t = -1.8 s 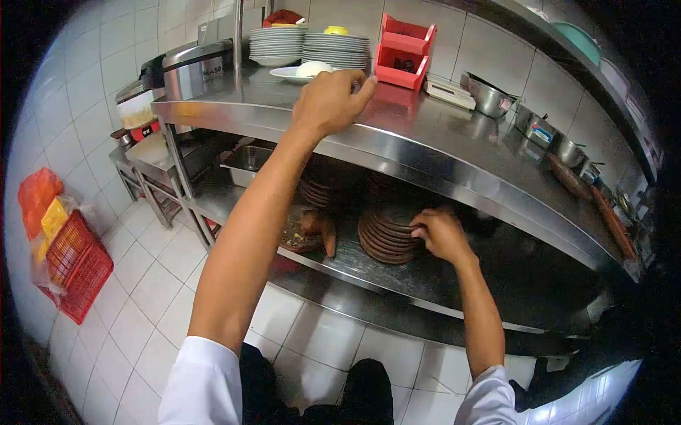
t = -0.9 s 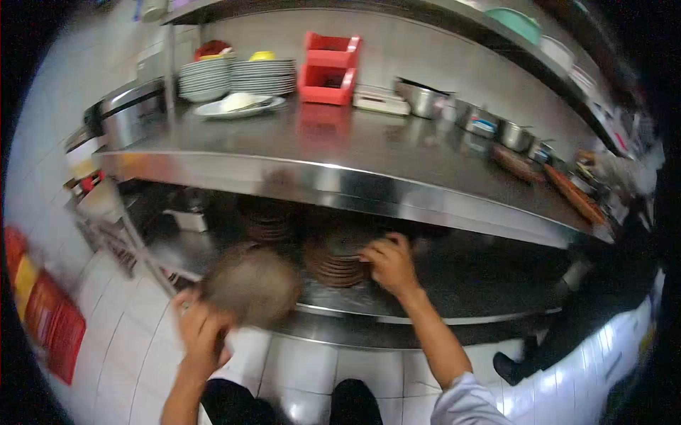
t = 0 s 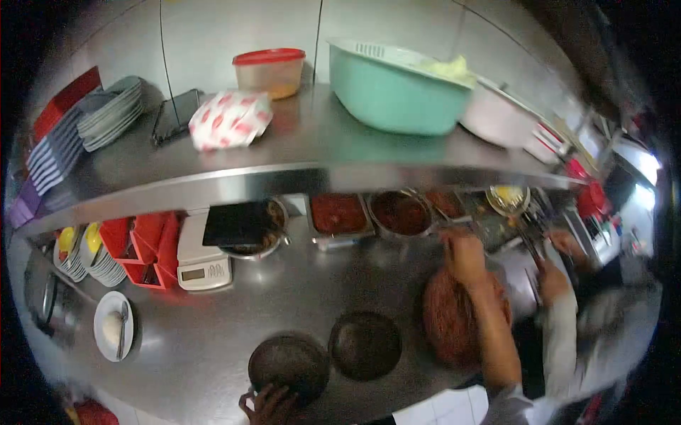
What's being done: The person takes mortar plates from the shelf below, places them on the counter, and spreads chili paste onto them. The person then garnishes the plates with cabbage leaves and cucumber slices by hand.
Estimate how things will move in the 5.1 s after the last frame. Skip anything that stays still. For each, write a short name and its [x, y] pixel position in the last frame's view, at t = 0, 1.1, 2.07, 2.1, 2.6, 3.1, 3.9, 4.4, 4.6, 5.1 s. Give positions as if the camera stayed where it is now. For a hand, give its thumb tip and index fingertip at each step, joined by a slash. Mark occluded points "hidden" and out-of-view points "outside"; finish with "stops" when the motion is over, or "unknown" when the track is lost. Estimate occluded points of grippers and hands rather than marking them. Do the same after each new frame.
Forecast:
dark stone mortar plate: [288, 369] [306, 337] [304, 341] [304, 341] [334, 307] [398, 265] [394, 263] [384, 266] [334, 320] [314, 339]
metal serving spoon: hidden [440, 244] [450, 253] [450, 253] hidden hidden hidden hidden hidden [440, 223]
left hand: [302, 414]/[291, 395] [382, 327]/[374, 308] [283, 357]/[272, 343] [284, 358]/[272, 343] [311, 319]/[299, 297] [377, 271]/[369, 257] [368, 270]/[356, 256] [360, 277]/[349, 260] [306, 328]/[297, 305] [330, 399]/[316, 389]
right hand: [447, 243]/[444, 237] [545, 302]/[543, 299] [455, 254]/[455, 245] [458, 259]/[459, 250] [457, 262]/[462, 260] [456, 244]/[457, 241] [457, 258]/[457, 241] [448, 233]/[451, 224] [442, 225]/[446, 218] [452, 230]/[456, 223]

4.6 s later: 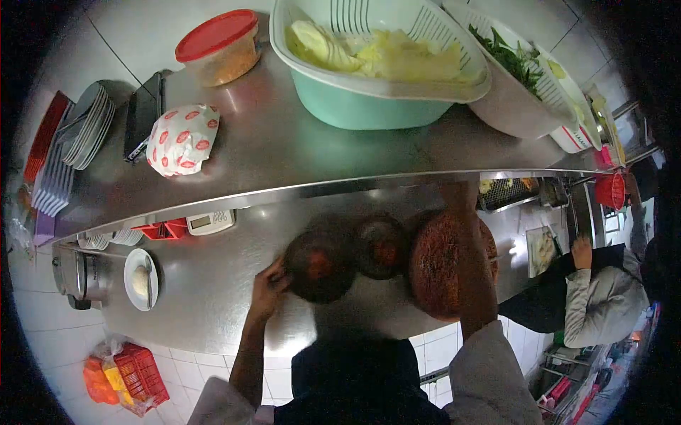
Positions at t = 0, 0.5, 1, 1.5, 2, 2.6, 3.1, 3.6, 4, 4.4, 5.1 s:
dark stone mortar plate: [320, 266] [302, 280] [302, 280] [302, 280] [303, 271] [302, 271] stops
metal serving spoon: hidden [440, 173] [416, 155] [416, 155] hidden hidden hidden hidden hidden hidden hidden
metal spreading spoon: hidden hidden [487, 262] [479, 280] hidden hidden [304, 277] [303, 302] [291, 298] [297, 292] [303, 290]
left hand: [293, 277]/[287, 253] [312, 334]/[304, 322] [291, 365]/[290, 358] [283, 310]/[274, 295] [292, 297]/[278, 280] [274, 277]/[273, 265] [269, 257]/[270, 254] [274, 303]/[276, 291] [275, 288]/[269, 269] [281, 297]/[272, 280] [277, 292]/[271, 274]
right hand: [441, 176]/[448, 168] [454, 181]/[459, 173] [504, 261]/[501, 251] [493, 292]/[491, 285] [385, 307]/[388, 298] [332, 286]/[334, 283] [325, 284]/[325, 283] [322, 299]/[322, 296] [320, 305]/[316, 301] [330, 291]/[329, 287] [345, 296]/[342, 291]

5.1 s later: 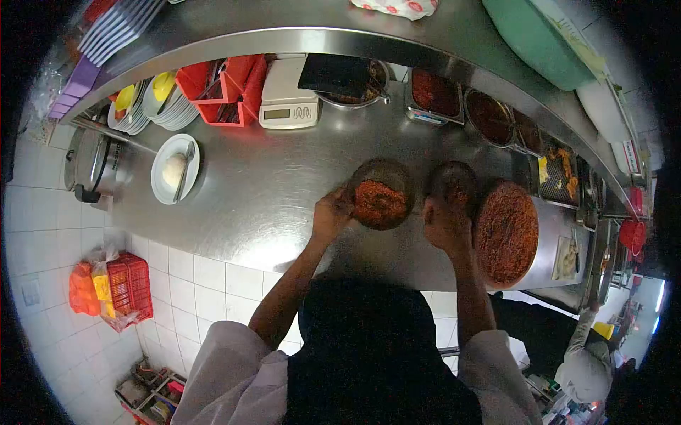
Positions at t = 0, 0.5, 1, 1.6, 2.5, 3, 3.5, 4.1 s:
metal spreading spoon: [398, 199] [399, 201] [404, 189] [413, 192] hidden hidden hidden hidden
left hand: [351, 204]/[350, 184] [351, 204]/[351, 184] [354, 197]/[361, 180] [355, 197]/[359, 181] [358, 198]/[357, 188] [369, 226]/[364, 212] [363, 212]/[364, 206] [362, 212]/[364, 206]
right hand: [427, 223]/[426, 217] [422, 207]/[423, 205] [419, 194]/[425, 196] [425, 199]/[422, 186] [435, 230]/[435, 221] [438, 226]/[438, 220] [424, 235]/[424, 229] [431, 226]/[431, 221]

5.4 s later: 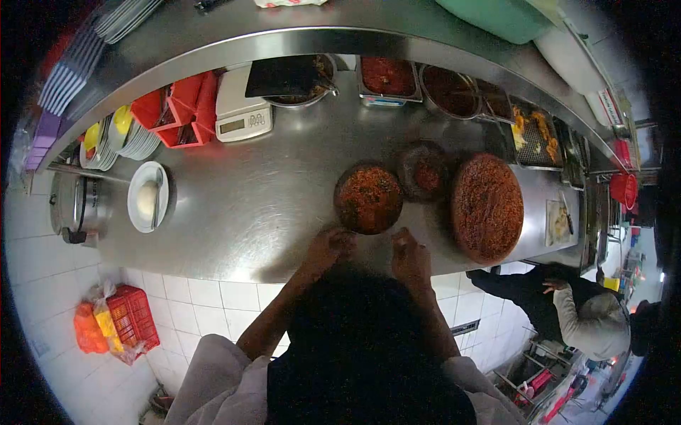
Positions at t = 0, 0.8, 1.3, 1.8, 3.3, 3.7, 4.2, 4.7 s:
dark stone mortar plate: [368, 198] [368, 197] [367, 197] [369, 198] [368, 197] [359, 192] [326, 173] [326, 173]
metal spreading spoon: hidden [373, 219] hidden hidden [397, 184] [413, 188] [432, 192] [449, 196]
left hand: [350, 244]/[352, 233] [338, 230]/[343, 221] [334, 226]/[338, 221] [333, 224]/[336, 218] [345, 226]/[345, 213] [337, 203]/[334, 196] [379, 209]/[371, 192] [408, 169]/[394, 158]
right hand: [397, 240]/[398, 237] [381, 223]/[382, 220] [395, 197]/[396, 192] [406, 225]/[405, 220] [410, 196]/[412, 189] [432, 211]/[440, 196] [449, 198]/[456, 186] [452, 209]/[456, 201]

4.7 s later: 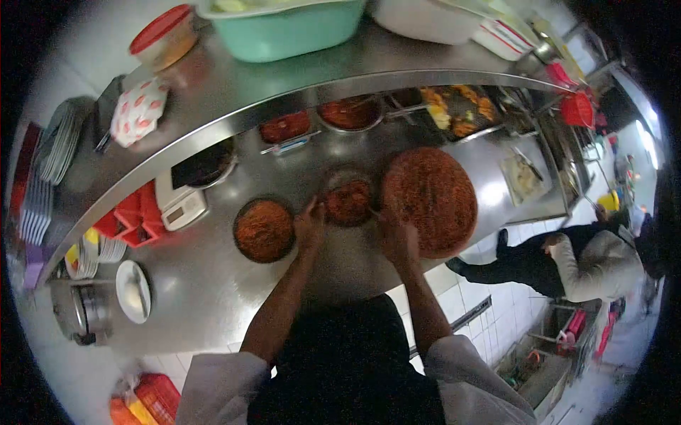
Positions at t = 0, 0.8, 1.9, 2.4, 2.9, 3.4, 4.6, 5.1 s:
dark stone mortar plate: [349, 197] [350, 209] [324, 246] [325, 246] [327, 241] [327, 239] [337, 241] [338, 240]
metal spreading spoon: [371, 212] [371, 224] hidden hidden hidden hidden hidden [358, 254]
left hand: [326, 202]/[315, 195] [331, 221]/[316, 218] [299, 263]/[295, 257] [300, 263]/[292, 254] [306, 264]/[299, 251] [303, 262]/[295, 251] [313, 271]/[307, 257] [314, 268]/[309, 256]
right hand: [378, 223]/[381, 214] [384, 234]/[384, 226] [365, 250]/[361, 245] [353, 224]/[349, 219] [363, 253]/[361, 249] [360, 258]/[356, 254] [356, 272]/[361, 259] [371, 255]/[372, 240]

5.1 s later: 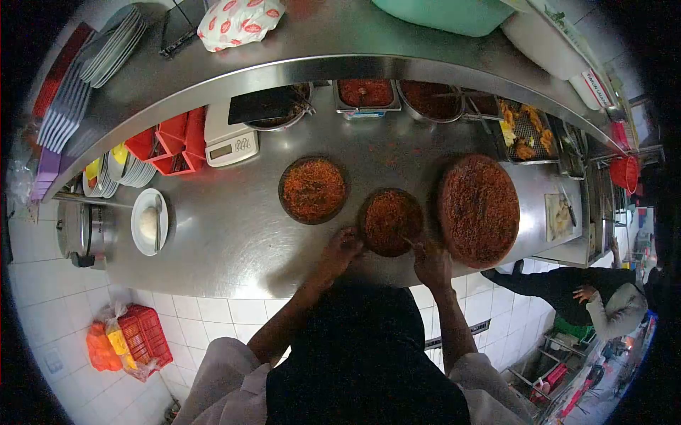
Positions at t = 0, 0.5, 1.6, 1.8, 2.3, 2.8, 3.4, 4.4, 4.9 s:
left hand: [360, 243]/[357, 230] [357, 245]/[356, 228] [364, 233]/[359, 217] [360, 226]/[358, 210] [328, 300]/[323, 279] unknown
right hand: [420, 245]/[425, 231] [407, 237]/[409, 232] [429, 253]/[432, 238] [444, 224]/[450, 213] [484, 243]/[459, 212] outside unknown

